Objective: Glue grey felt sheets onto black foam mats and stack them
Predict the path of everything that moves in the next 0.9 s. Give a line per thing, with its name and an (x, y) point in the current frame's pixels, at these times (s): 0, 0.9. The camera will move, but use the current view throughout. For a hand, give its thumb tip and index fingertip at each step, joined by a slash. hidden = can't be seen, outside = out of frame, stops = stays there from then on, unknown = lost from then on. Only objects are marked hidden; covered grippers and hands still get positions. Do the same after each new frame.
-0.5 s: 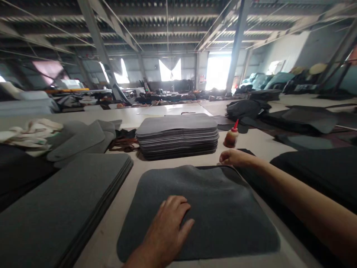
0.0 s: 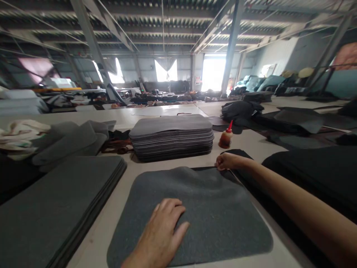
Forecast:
right hand: (218, 170)/(219, 169) (221, 161)/(220, 162)

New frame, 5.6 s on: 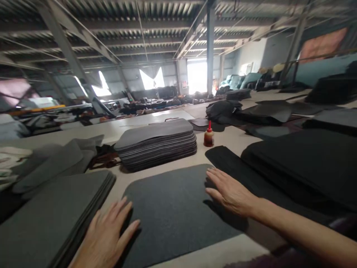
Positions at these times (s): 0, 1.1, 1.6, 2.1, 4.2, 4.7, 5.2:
grey felt sheet: (177, 212) (194, 238) (171, 171) (147, 99) (156, 133) stops
black foam mat: hidden hidden hidden hidden (317, 150) (262, 177) (163, 240)
left hand: (131, 224)/(131, 207) outside/(130, 256) unknown

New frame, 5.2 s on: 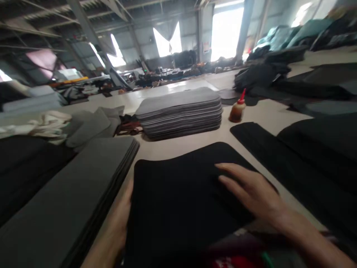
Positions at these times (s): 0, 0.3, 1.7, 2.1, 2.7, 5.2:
black foam mat: (187, 201) (197, 196) (205, 179) (200, 179) stops
glue bottle with red nozzle: (238, 110) (238, 110) (238, 110) (238, 110) (238, 110) (226, 117)
left hand: (145, 182)/(164, 192) (147, 182)/(152, 181) (152, 162)/(153, 166) (141, 157)/(152, 164) (152, 169)/(150, 161) (207, 203)/(210, 182)
right hand: (223, 182)/(216, 171) (248, 200)/(241, 188) unknown

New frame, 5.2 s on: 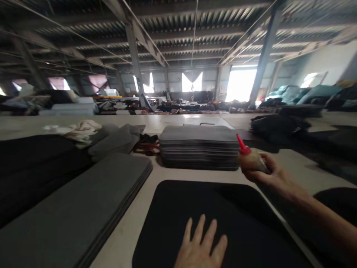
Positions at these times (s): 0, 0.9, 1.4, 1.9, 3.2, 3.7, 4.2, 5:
glue bottle with red nozzle: (251, 161) (178, 226) (172, 237) (167, 241) (179, 173) (221, 174) (207, 176) (182, 172)
left hand: outside/(229, 240) outside/(230, 237) outside/(232, 237) outside/(237, 254) outside/(229, 238) stops
right hand: (247, 170)/(251, 158) (186, 235)/(185, 203) (179, 244)/(176, 224) (173, 249)/(172, 232) (182, 177)/(180, 167) (223, 179)/(219, 167) (208, 180)/(206, 169) (185, 177)/(182, 165)

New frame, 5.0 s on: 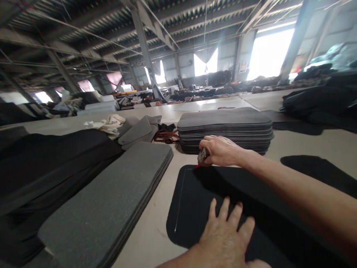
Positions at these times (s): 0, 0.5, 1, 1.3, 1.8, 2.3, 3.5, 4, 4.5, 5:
glue bottle with red nozzle: (204, 156) (223, 154) (280, 157) (321, 164) (328, 167) outside hidden hidden outside outside
left hand: outside/(255, 218) outside/(256, 218) outside/(255, 219) outside/(242, 214) (229, 217)/(211, 183) stops
right hand: (207, 161)/(202, 150) (226, 161)/(221, 149) (283, 166)/(279, 154) (323, 168)/(318, 157) (340, 174)/(329, 161) outside unknown

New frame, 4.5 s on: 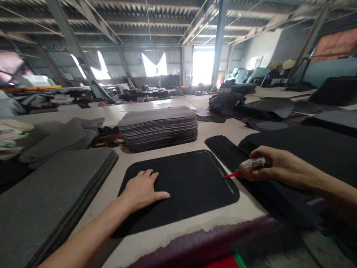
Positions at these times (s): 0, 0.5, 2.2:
glue bottle with red nozzle: (251, 166) (262, 188) (192, 184)
left hand: (169, 194)/(158, 174) (168, 192)/(157, 174) (150, 178)/(155, 171)
right hand: (251, 171)/(248, 160) (263, 194)/(258, 184) (196, 189)/(190, 178)

